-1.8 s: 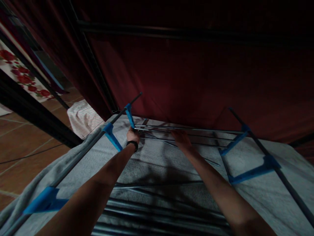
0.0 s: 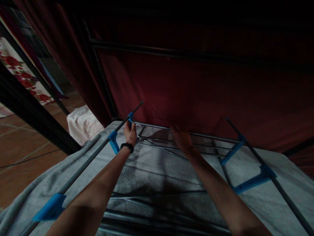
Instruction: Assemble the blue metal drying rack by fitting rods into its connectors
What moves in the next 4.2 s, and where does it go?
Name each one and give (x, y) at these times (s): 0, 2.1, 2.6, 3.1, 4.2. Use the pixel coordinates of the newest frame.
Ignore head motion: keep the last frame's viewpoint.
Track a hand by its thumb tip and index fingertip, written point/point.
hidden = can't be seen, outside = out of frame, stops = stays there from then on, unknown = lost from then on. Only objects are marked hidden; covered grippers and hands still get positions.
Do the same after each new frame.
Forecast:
thin gray metal rod: (174, 153) (181, 157) (180, 171) (168, 193) (165, 186)
left hand: (134, 122)/(133, 119) (139, 141)/(137, 139) unknown
right hand: (175, 132)/(170, 125) (177, 157)/(175, 155) (188, 177)/(184, 179) (177, 192)/(173, 195) (175, 140)/(175, 140)

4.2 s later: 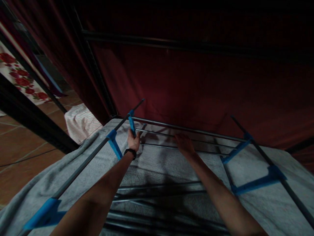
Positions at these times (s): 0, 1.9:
right hand: (175, 139)/(174, 138) (168, 137)/(167, 135)

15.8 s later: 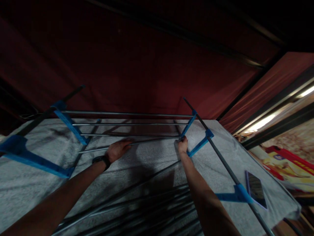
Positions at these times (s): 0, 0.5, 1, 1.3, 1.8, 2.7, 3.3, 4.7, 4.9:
blue metal drying rack frame: (136, 125) (134, 125) (131, 125) (143, 125) (145, 126) (134, 126) stops
left hand: (130, 146)/(133, 143) (128, 146)/(131, 143) (126, 146)/(130, 143) (126, 148)/(131, 143) (124, 147)/(130, 143) (134, 139)/(141, 135) stops

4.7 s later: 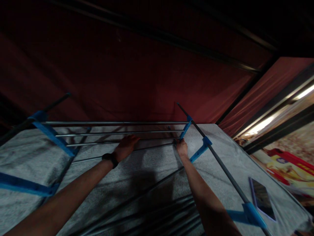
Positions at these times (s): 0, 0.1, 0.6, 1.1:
thin gray metal rod: (133, 150) (133, 150) (130, 150) (126, 150)
left hand: (131, 145)/(141, 140) (131, 145)/(140, 140) (125, 158)/(134, 151) unknown
right hand: (178, 141)/(178, 141) (178, 141)/(178, 141) (180, 151)/(179, 148) (179, 151)/(177, 148)

